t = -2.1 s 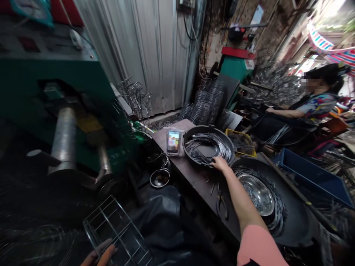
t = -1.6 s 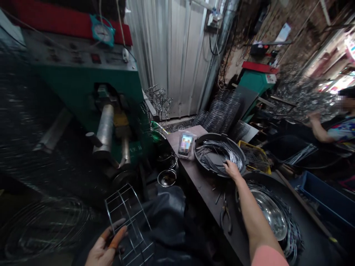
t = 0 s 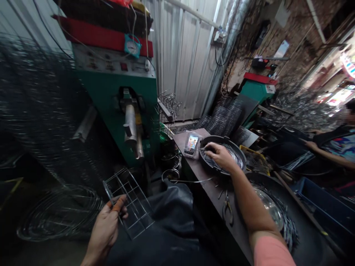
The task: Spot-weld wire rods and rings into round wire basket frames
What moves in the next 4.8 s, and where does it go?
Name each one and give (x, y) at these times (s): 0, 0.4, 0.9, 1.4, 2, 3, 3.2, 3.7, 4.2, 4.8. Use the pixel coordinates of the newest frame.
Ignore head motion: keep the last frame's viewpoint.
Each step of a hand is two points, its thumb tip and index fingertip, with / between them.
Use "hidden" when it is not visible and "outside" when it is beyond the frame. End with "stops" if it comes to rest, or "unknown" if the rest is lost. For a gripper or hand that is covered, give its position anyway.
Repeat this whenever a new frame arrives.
round wire basket frame: (129, 202) (122, 187) (126, 183) (127, 178) (129, 176) (128, 173) (128, 172) (129, 176) (131, 170) (129, 170)
pair of curved wire rods: (200, 171) (159, 163) (159, 158) (154, 158) (153, 157) (149, 154) (149, 154) (160, 153) (153, 150) (147, 152)
left hand: (126, 196)/(124, 197) (121, 179)/(120, 180) (125, 174)/(124, 177) (125, 170)/(125, 173) (128, 169)/(127, 171) (127, 163)/(126, 166) (127, 162)/(125, 165) (127, 163)/(125, 166) (130, 162)/(128, 164) (126, 162)/(125, 164)
right hand: (204, 151)/(203, 150) (163, 165)/(163, 164) (162, 160)/(159, 159) (154, 159)/(155, 158) (153, 155)/(153, 156) (151, 152)/(151, 154) (151, 152)/(151, 153) (174, 155)/(170, 153) (153, 157)/(154, 157) (147, 158)/(148, 158)

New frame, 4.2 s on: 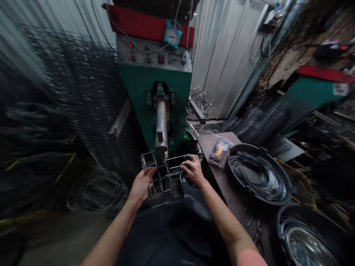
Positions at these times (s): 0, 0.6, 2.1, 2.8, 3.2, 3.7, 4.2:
round wire basket frame: (157, 178) (155, 177) (153, 180) (143, 206) (153, 218) (140, 261) (156, 238)
pair of curved wire rods: (180, 157) (173, 158) (175, 155) (184, 166) (194, 171) (202, 177) (210, 208)
left hand: (157, 170)/(154, 169) (153, 168)/(151, 169) (153, 164)/(150, 164) (140, 194)/(136, 196) (129, 199)/(138, 193) outside outside/(143, 249)
right hand: (180, 166)/(180, 166) (173, 165)/(174, 165) (172, 160)/(172, 159) (161, 232)/(156, 233) (176, 227)/(168, 230) (185, 233)/(171, 238) (177, 192)/(168, 199)

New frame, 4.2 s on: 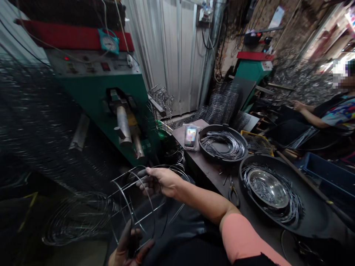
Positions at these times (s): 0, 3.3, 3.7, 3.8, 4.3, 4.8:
round wire basket frame: (139, 207) hidden (123, 231) stops
pair of curved wire rods: (180, 174) (174, 193) (159, 202) (156, 203) stops
right hand: (146, 168)/(139, 175) (180, 190)/(176, 188) (157, 211)/(152, 208) (154, 213)/(150, 209) stops

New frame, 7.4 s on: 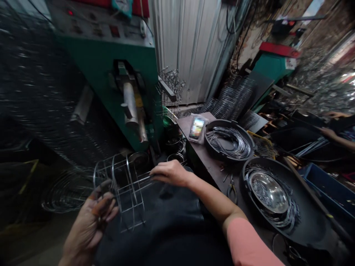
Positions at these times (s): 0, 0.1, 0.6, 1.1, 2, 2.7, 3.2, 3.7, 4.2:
round wire basket frame: (121, 192) (120, 181) (128, 166) (132, 158) (137, 157) (137, 158) (137, 155) (134, 153) (136, 152)
pair of curved wire rods: (155, 174) (155, 165) (152, 152) (160, 142) (157, 143) (157, 139) (156, 138) (153, 135) (153, 131)
left hand: (119, 190)/(112, 178) (121, 183)/(115, 172) (124, 160)/(121, 155) (128, 155)/(125, 150) (132, 149)/(128, 148) (133, 146)/(129, 147) (133, 146)/(128, 146) (130, 144)/(124, 144) (130, 142)/(124, 142)
right hand: (152, 179)/(150, 175) (151, 170)/(151, 166) (149, 152)/(148, 151) (147, 147)/(147, 146) (150, 141)/(150, 141) (152, 141)/(151, 138) (151, 142)/(155, 143) (149, 138)/(153, 140) (148, 136)/(152, 138)

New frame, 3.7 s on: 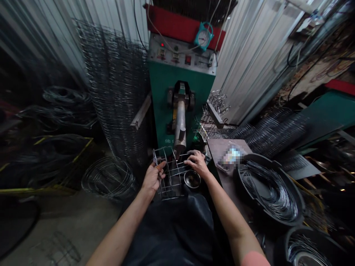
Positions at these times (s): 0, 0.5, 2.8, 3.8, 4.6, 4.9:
round wire basket frame: (168, 173) (168, 171) (160, 264) (162, 258) (167, 248) (167, 249)
pair of curved wire rods: (188, 158) (188, 153) (179, 157) (175, 167) (177, 159) (177, 160)
right hand: (184, 160)/(186, 163) (183, 157)/(185, 159) (190, 166)/(187, 161) (186, 174)/(180, 167) (186, 164)/(181, 161) (185, 163)/(182, 162)

